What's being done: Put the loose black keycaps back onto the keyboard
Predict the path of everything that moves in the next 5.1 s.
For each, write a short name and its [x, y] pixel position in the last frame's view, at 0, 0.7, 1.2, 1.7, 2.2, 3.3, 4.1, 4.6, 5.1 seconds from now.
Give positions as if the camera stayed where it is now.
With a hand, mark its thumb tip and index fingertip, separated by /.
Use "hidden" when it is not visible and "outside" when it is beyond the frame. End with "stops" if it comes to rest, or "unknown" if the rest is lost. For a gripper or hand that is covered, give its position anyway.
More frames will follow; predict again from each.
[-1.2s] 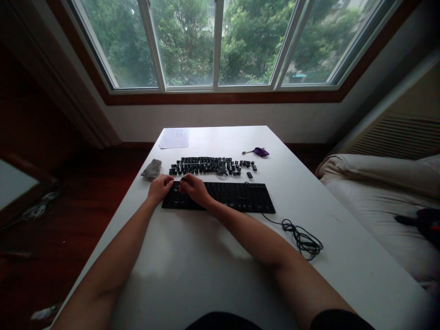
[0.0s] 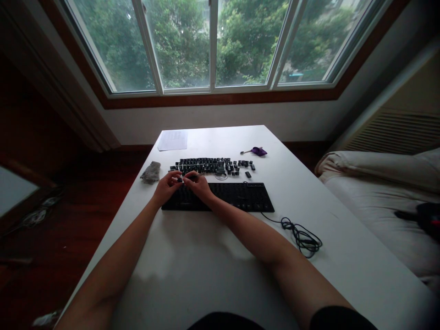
left hand: [182, 184]/[181, 174] [181, 182]/[180, 175] [180, 182]/[181, 180] [180, 180]/[183, 184] [181, 181]/[183, 178] [182, 182]/[183, 178] [181, 180]/[180, 176] [181, 182]/[183, 176] [177, 178]/[179, 177]

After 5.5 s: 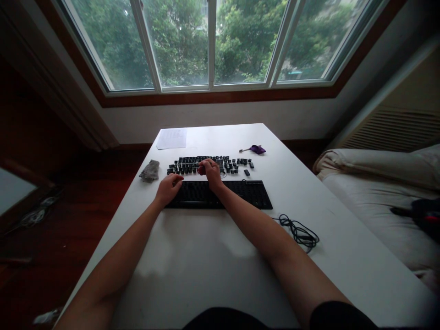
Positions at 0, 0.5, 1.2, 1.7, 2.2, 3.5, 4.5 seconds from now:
wire keycap puller: [202, 166] [198, 172] [189, 174] [189, 178] [190, 179] [190, 181] [197, 172]
small black keycap: [181, 179] [182, 178] [183, 176] [183, 177] [171, 175] [174, 175] [176, 178]
left hand: [182, 182]/[184, 180] [188, 187]/[192, 182] [181, 178]/[181, 176] [183, 181]/[183, 177] [172, 177]/[174, 173] [174, 178]/[174, 176] [192, 200]/[193, 198]
right hand: [203, 162]/[201, 165] [198, 168]/[197, 171] [189, 177]/[185, 175] [187, 181]/[185, 177] [188, 182]/[185, 179] [188, 182]/[187, 181] [195, 165]/[192, 166]

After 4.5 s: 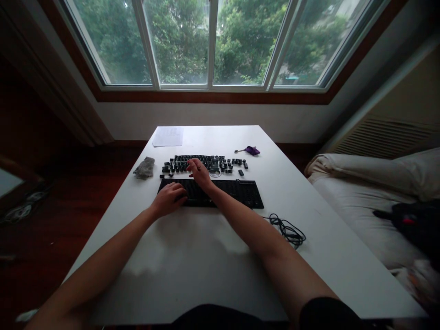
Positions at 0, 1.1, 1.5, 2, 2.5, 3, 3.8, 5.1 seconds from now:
wire keycap puller: [192, 171] [199, 182] [196, 184] [195, 183] [195, 183] hidden hidden [213, 178]
long black spacebar keycap: hidden hidden hidden hidden [189, 203] [187, 202] [189, 187] hidden
left hand: [186, 197]/[187, 195] [183, 204]/[184, 200] [184, 203]/[185, 200] [186, 204]/[187, 201] [187, 204]/[188, 201] [188, 205]/[188, 202] [183, 189]/[183, 186] [182, 173]/[181, 170]
right hand: [190, 163]/[187, 164] [201, 180]/[196, 179] [194, 185]/[194, 184] [190, 187]/[192, 191] [190, 188]/[190, 194] [189, 207]/[190, 203] [200, 193]/[199, 192] [210, 178]/[209, 180]

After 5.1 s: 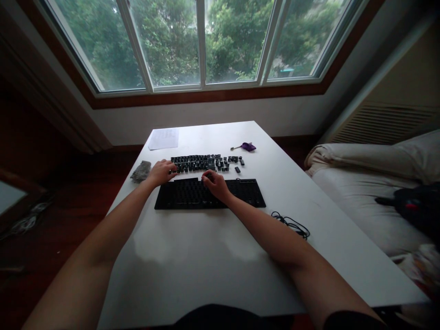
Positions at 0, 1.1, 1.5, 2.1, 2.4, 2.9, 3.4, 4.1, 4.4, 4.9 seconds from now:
left hand: [177, 174]/[176, 172] [177, 178]/[178, 176] [179, 179]/[179, 180] [184, 179]/[186, 178] [182, 177]/[188, 176] [186, 177]/[188, 177] [186, 174]/[189, 174] [188, 175]/[189, 173] [189, 178]/[192, 177] [195, 198]/[196, 190]
right hand: [203, 177]/[203, 179] [203, 178]/[203, 180] [203, 178]/[203, 179] [197, 184]/[197, 185] [196, 184]/[196, 185] [195, 185]/[196, 185] [195, 186]/[196, 186] [196, 185]/[197, 185] [199, 181]/[199, 181] [204, 170]/[203, 174]

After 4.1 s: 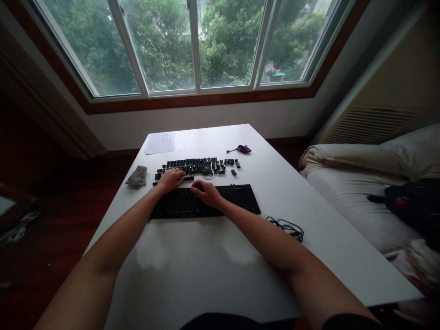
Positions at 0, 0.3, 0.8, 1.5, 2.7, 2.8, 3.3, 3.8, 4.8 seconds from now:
wire keycap puller: hidden hidden [199, 180] [205, 182] [188, 186] [186, 186] [168, 193] [161, 195] [172, 191]
left hand: [184, 179]/[185, 177] [185, 182]/[188, 181] [191, 203]/[192, 194] [183, 191]/[187, 191] [163, 204]/[164, 204] [163, 208]/[164, 206] [163, 211]/[163, 208] [162, 212]/[162, 207] [165, 204]/[166, 200]
right hand: [192, 189]/[193, 190] [195, 185]/[195, 185] [199, 175]/[199, 179] [205, 186]/[202, 177] [187, 187]/[188, 187] [183, 187]/[185, 188] [166, 195]/[169, 194] [162, 201]/[165, 199] [169, 196]/[173, 194]

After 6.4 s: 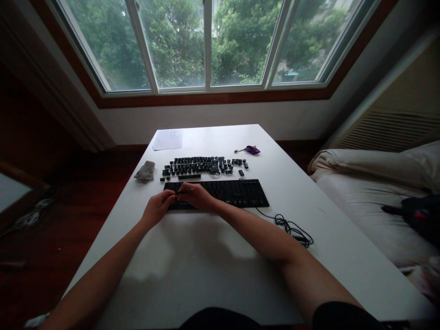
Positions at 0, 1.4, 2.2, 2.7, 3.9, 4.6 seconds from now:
wire keycap puller: [180, 191] [189, 185] [216, 180] [223, 180] [223, 186] [222, 185]
small black keycap: [175, 195] [170, 188] [173, 175] stops
left hand: [175, 198]/[176, 196] [170, 188]/[171, 183] [175, 176]/[175, 173] [176, 177]/[177, 175] [161, 178]/[163, 175] [162, 179]/[163, 176]
right hand: [179, 198]/[180, 196] [187, 182]/[189, 184] [214, 178]/[215, 181] [223, 178]/[223, 181] [223, 182]/[224, 184] [221, 183]/[223, 186]

